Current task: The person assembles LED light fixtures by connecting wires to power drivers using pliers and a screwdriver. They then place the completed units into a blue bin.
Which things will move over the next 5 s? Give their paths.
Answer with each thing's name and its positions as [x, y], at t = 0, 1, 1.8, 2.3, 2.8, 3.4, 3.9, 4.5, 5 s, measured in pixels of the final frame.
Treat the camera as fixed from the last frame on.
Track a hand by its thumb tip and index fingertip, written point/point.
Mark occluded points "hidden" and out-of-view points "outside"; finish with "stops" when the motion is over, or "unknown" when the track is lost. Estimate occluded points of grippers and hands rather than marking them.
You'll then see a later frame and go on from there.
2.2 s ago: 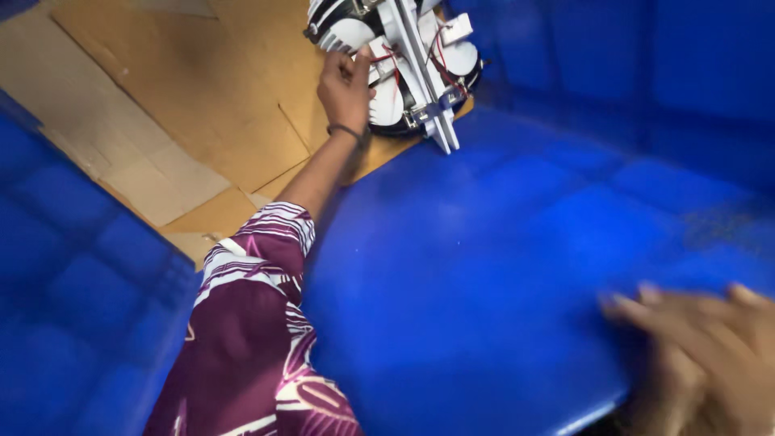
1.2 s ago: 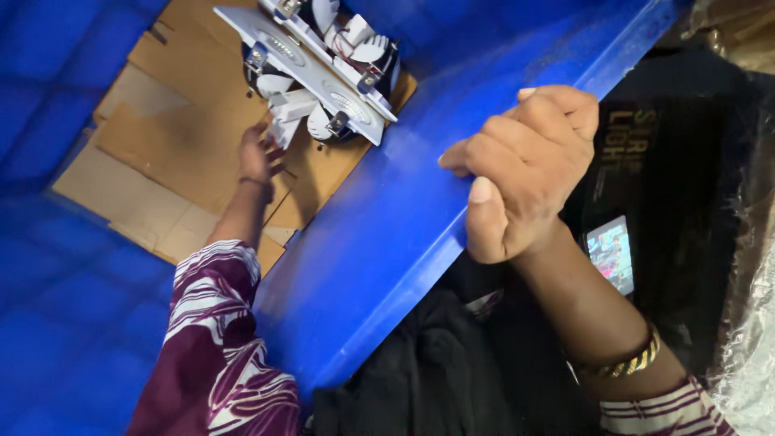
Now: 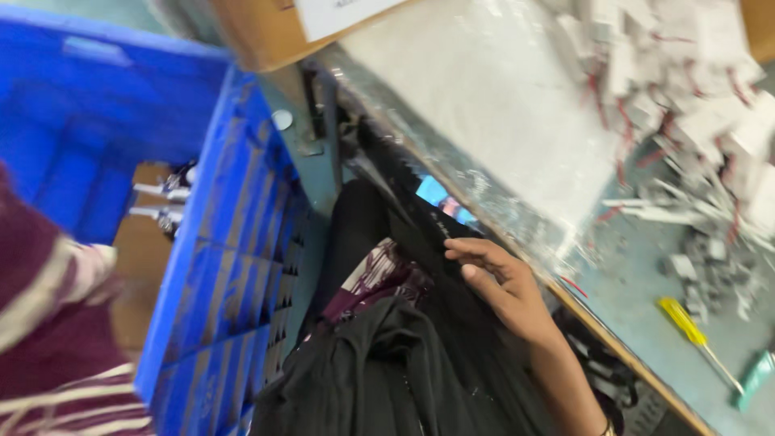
white twin downlight fixture with loose cables: hidden outside outside outside [607, 82] [480, 150] [459, 123] [525, 120] [525, 120]
teal-handled wire cutter pliers: hidden outside outside outside outside outside outside outside [734, 356]
left hand: [189, 429]/[168, 345] [529, 198]/[561, 134] [705, 198]/[716, 146] unknown
right hand: [463, 271]/[450, 246] outside outside outside outside [618, 208]/[659, 179] [560, 204]/[582, 176] [598, 272]/[606, 260] [686, 347]/[759, 349]

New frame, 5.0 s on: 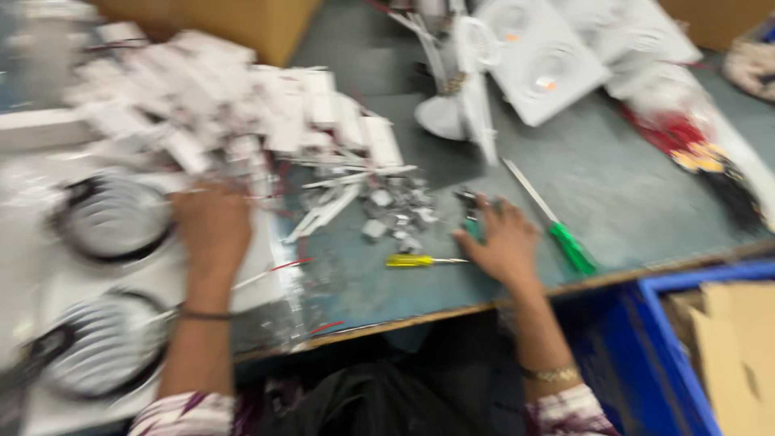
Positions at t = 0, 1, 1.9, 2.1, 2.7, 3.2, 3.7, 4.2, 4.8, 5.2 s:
teal-handled wire cutter pliers: [472, 218] [362, 256] [353, 267] [348, 270] [336, 271] [340, 270] [342, 272] [334, 273] [343, 273] [399, 268]
left hand: [248, 196]/[236, 196] [307, 245]/[306, 244] [300, 230]/[301, 229] [300, 242]/[303, 240] [302, 247]/[307, 248] [303, 245]/[309, 243] [304, 244]/[308, 240] [300, 248]/[308, 248] [302, 246]/[304, 242] [297, 269]/[290, 252]
right hand: [456, 234]/[483, 192] [379, 306]/[346, 229] [372, 309]/[342, 247] [370, 311]/[333, 254] [359, 319]/[324, 254] [362, 315]/[329, 258] [361, 314]/[331, 253] [354, 314]/[318, 253] [355, 304]/[325, 258] [414, 308]/[386, 240]

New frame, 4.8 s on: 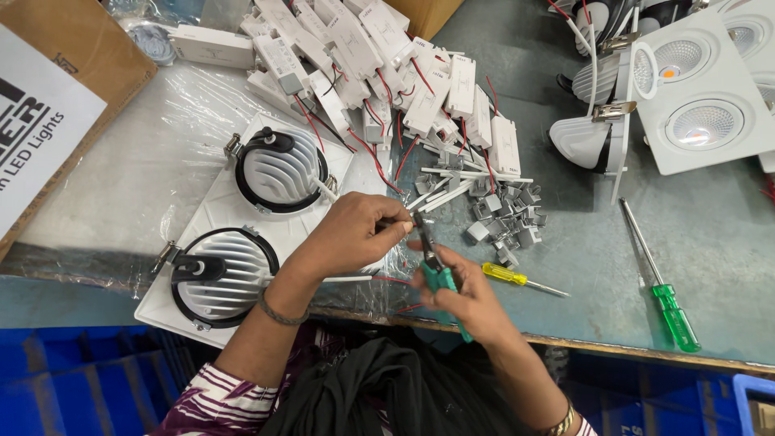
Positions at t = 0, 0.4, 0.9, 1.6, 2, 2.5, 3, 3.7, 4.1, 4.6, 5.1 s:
teal-handled wire cutter pliers: [435, 266] [499, 283] [473, 304] [426, 312] [484, 238] [447, 296] [430, 316] [423, 307] stops
left hand: [406, 229]/[405, 225] [408, 252]/[404, 234] [369, 289]/[367, 278] [375, 264]/[380, 256] [371, 266]/[370, 257] [365, 272]/[365, 268] [376, 271]/[377, 274] [384, 273]/[387, 267] [383, 277]/[388, 275] stops
right hand: [434, 299]/[411, 244] [500, 326]/[482, 247] [480, 361]/[446, 280] [446, 367]/[399, 290] [485, 253]/[469, 205] [449, 303]/[422, 280] [451, 361]/[403, 295] [440, 356]/[401, 278] [437, 356]/[401, 281] stops

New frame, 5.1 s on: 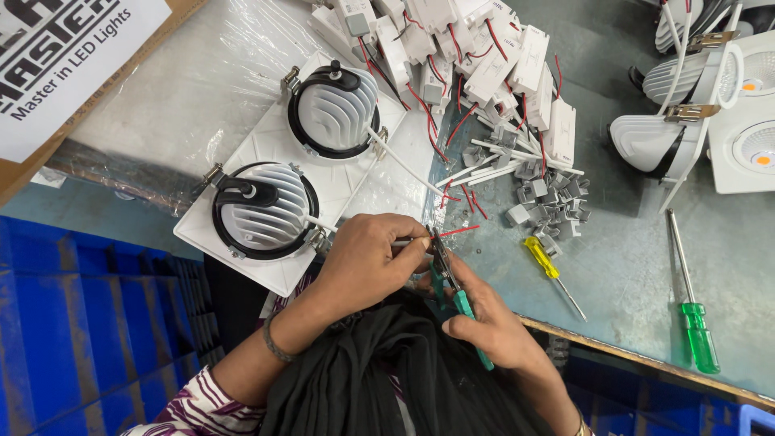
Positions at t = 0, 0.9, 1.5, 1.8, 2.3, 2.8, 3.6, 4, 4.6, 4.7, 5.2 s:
teal-handled wire cutter pliers: [448, 281] [447, 277] [488, 271] [456, 273] [419, 275] [421, 275] [421, 277] [498, 284] [446, 270] stops
left hand: [422, 243]/[424, 241] [423, 243]/[425, 241] [415, 232]/[425, 207] [414, 236]/[417, 225] [387, 236]/[386, 244] [404, 234]/[401, 238] [400, 233]/[398, 234] [391, 219]/[390, 220] [411, 229]/[416, 221] stops
right hand: [452, 331]/[432, 249] [443, 321]/[428, 256] [491, 322]/[472, 240] [460, 323]/[436, 241] [436, 334]/[395, 251] [430, 326]/[401, 251] [423, 316]/[404, 261] [494, 267]/[512, 213] [447, 306]/[438, 238] [446, 308]/[440, 241] [446, 304]/[434, 257]

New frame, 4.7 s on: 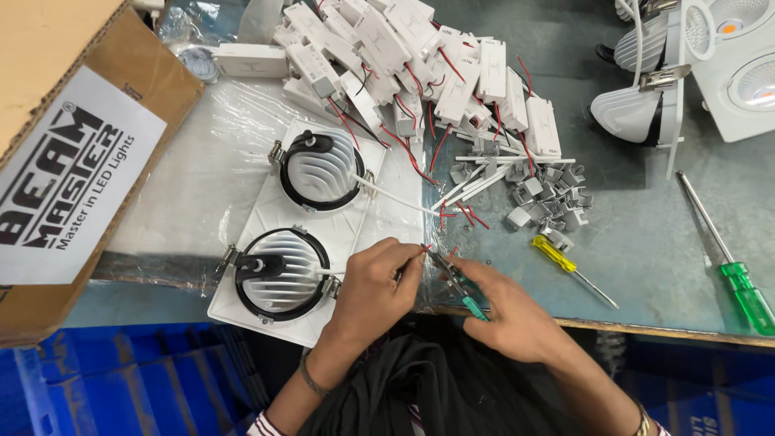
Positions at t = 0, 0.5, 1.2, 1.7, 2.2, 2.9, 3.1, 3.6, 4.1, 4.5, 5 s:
teal-handled wire cutter pliers: [461, 288] [466, 287] [636, 221] [539, 240] [487, 247] [445, 255] [444, 252] [447, 253] [573, 216] [470, 250] [468, 253]
left hand: [419, 258]/[422, 249] [418, 260]/[419, 252] [438, 262]/[431, 253] [437, 207]/[444, 202] [406, 221]/[402, 218] [408, 221]/[408, 218] [409, 217]/[410, 214] [412, 219]/[413, 217] [415, 213]/[409, 213] [422, 227]/[424, 219] [422, 227]/[424, 221]
right hand: [471, 324]/[450, 259] [471, 320]/[449, 275] [624, 259]/[627, 207] [536, 295]/[517, 224] [492, 298]/[462, 234] [450, 293]/[427, 232] [449, 287]/[429, 234] [452, 282]/[439, 252] [571, 249]/[560, 188] [475, 281]/[459, 225] [476, 283]/[459, 246]

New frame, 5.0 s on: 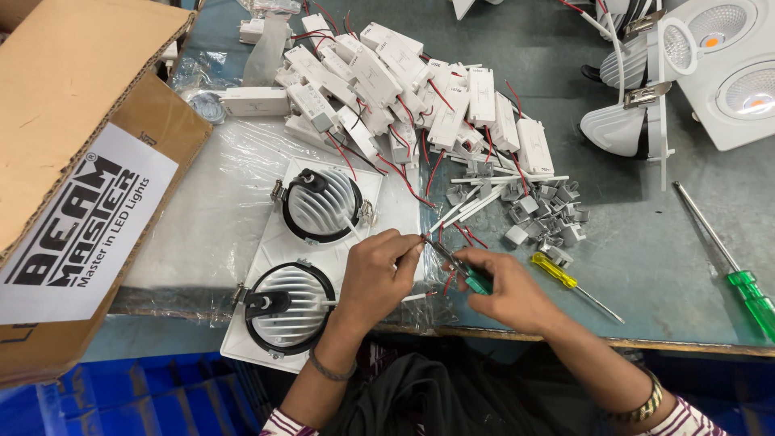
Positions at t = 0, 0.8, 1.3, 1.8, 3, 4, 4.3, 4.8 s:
teal-handled wire cutter pliers: [466, 271] [664, 265] [654, 257] stops
small grey plastic cap: [516, 235] [516, 235] [516, 235] [489, 257] [468, 256] [398, 275] [395, 277] [400, 288]
white rectangular LED driver: [482, 96] [482, 96] [482, 96] [482, 96] [482, 96] [476, 85] [498, 92] [459, 270]
left hand: [418, 248]/[420, 242] [421, 280]/[417, 253] [389, 329]/[390, 309] [399, 286]/[407, 272] [416, 272]/[414, 267] [421, 269]/[419, 265] [422, 270]/[421, 263] [416, 288]/[414, 279]
right hand: [476, 301]/[458, 265] [633, 287]/[660, 244] [559, 257]/[570, 234] [483, 272]/[488, 245] [473, 254]/[466, 237] [449, 83]/[461, 38] [483, 94]/[486, 52] [468, 298]/[436, 272]

